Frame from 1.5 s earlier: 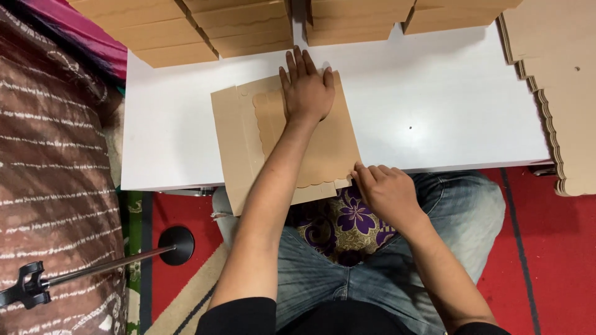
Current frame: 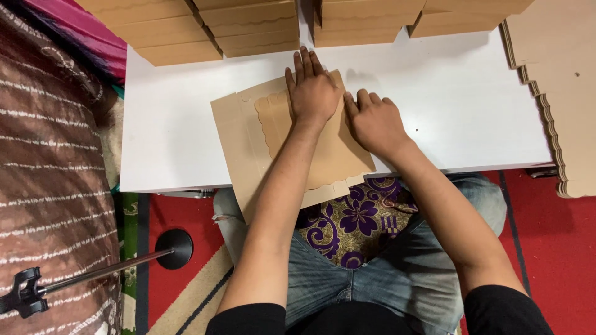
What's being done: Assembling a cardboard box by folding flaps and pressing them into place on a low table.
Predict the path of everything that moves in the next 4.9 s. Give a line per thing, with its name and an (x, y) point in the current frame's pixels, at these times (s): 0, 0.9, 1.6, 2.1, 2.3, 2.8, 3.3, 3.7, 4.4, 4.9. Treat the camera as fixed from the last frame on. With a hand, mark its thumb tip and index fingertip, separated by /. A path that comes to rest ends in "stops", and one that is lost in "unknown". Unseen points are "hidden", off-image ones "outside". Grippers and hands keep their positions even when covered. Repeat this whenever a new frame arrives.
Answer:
right hand: (355, 113)/(348, 91) (386, 185)/(373, 162) (354, 116)/(359, 114) (336, 83)/(341, 75) (343, 91)/(342, 76) (358, 133)/(354, 111) (391, 188)/(372, 163) (366, 185)/(375, 165) (363, 182)/(368, 160) (340, 127)/(346, 123)

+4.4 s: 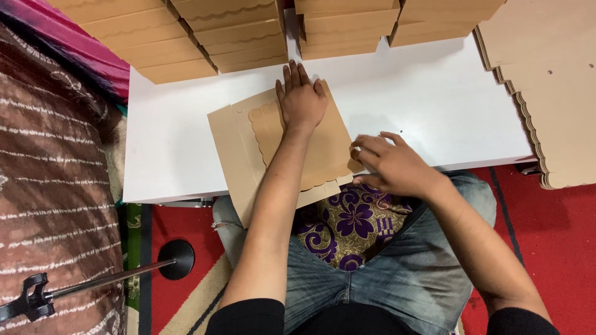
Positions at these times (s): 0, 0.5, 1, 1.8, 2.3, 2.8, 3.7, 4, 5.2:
flat brown cardboard box blank: (285, 149) (286, 149) (286, 147) (304, 146) (336, 143) stops
left hand: (318, 81)/(300, 67) (314, 82)/(299, 65) (313, 85)/(304, 63) (312, 146)/(296, 125) (347, 140)/(328, 119) (341, 127)/(326, 110) (335, 129)/(321, 116) (334, 128)/(321, 116) (335, 114)/(326, 109)
right hand: (354, 181)/(358, 161) (330, 130)/(336, 126) (326, 108)/(315, 84) (335, 105)/(336, 100) (335, 100)/(338, 89) (334, 102)/(326, 95) (343, 97)/(323, 96) stops

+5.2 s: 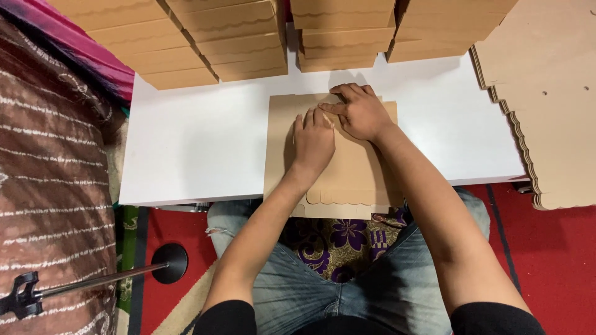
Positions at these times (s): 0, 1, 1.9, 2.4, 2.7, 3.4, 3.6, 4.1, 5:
left hand: (332, 126)/(323, 120) (336, 150)/(322, 135) (341, 208)/(324, 189) (342, 144)/(324, 125) (341, 140)/(325, 121) (342, 212)/(328, 200) (341, 195)/(331, 184) (339, 131)/(330, 122) (345, 213)/(328, 189)

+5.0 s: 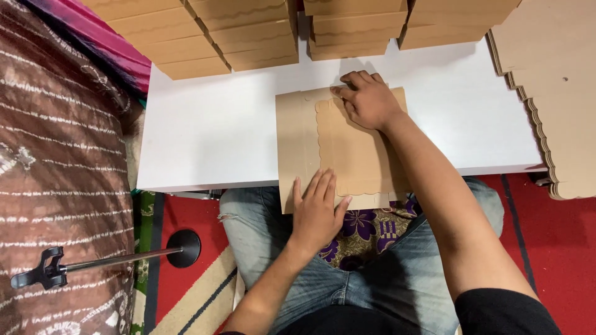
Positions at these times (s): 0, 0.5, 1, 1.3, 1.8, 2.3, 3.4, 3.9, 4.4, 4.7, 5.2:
left hand: (351, 198)/(335, 176) (345, 123)/(330, 106) (346, 203)/(330, 173) (348, 200)/(331, 173) (359, 128)/(339, 101) (355, 190)/(335, 153) (356, 158)/(335, 126) (352, 195)/(330, 163) (357, 120)/(333, 94) (348, 160)/(328, 134) (348, 195)/(323, 161)

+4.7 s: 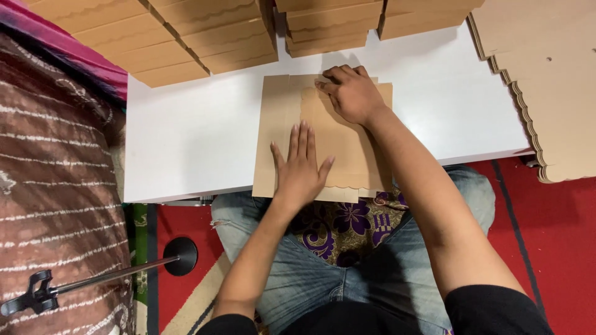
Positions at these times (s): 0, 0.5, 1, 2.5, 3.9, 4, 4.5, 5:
left hand: (333, 157)/(312, 131) (336, 191)/(309, 159) (341, 124)/(315, 96) (342, 150)/(321, 119) (331, 166)/(314, 131) (332, 184)/(313, 146) (290, 193)/(273, 167) (269, 186)/(226, 173)

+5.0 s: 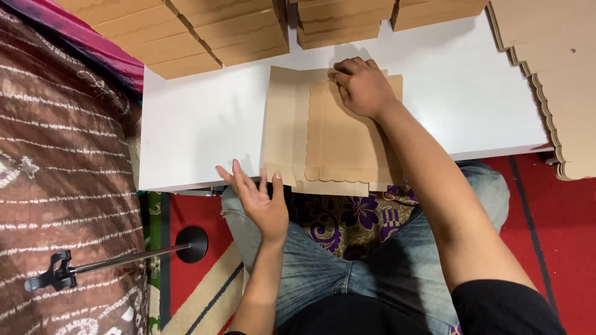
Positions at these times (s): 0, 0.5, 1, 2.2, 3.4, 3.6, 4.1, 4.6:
flat brown cardboard box blank: (333, 130) (342, 132) (347, 133) stops
left hand: (278, 176)/(235, 163) (283, 190)/(257, 154) (328, 153)/(312, 125) (314, 149)/(305, 125) (319, 163)/(307, 142) (317, 128)/(305, 109) (316, 108)/(309, 85) (311, 106)/(302, 94)

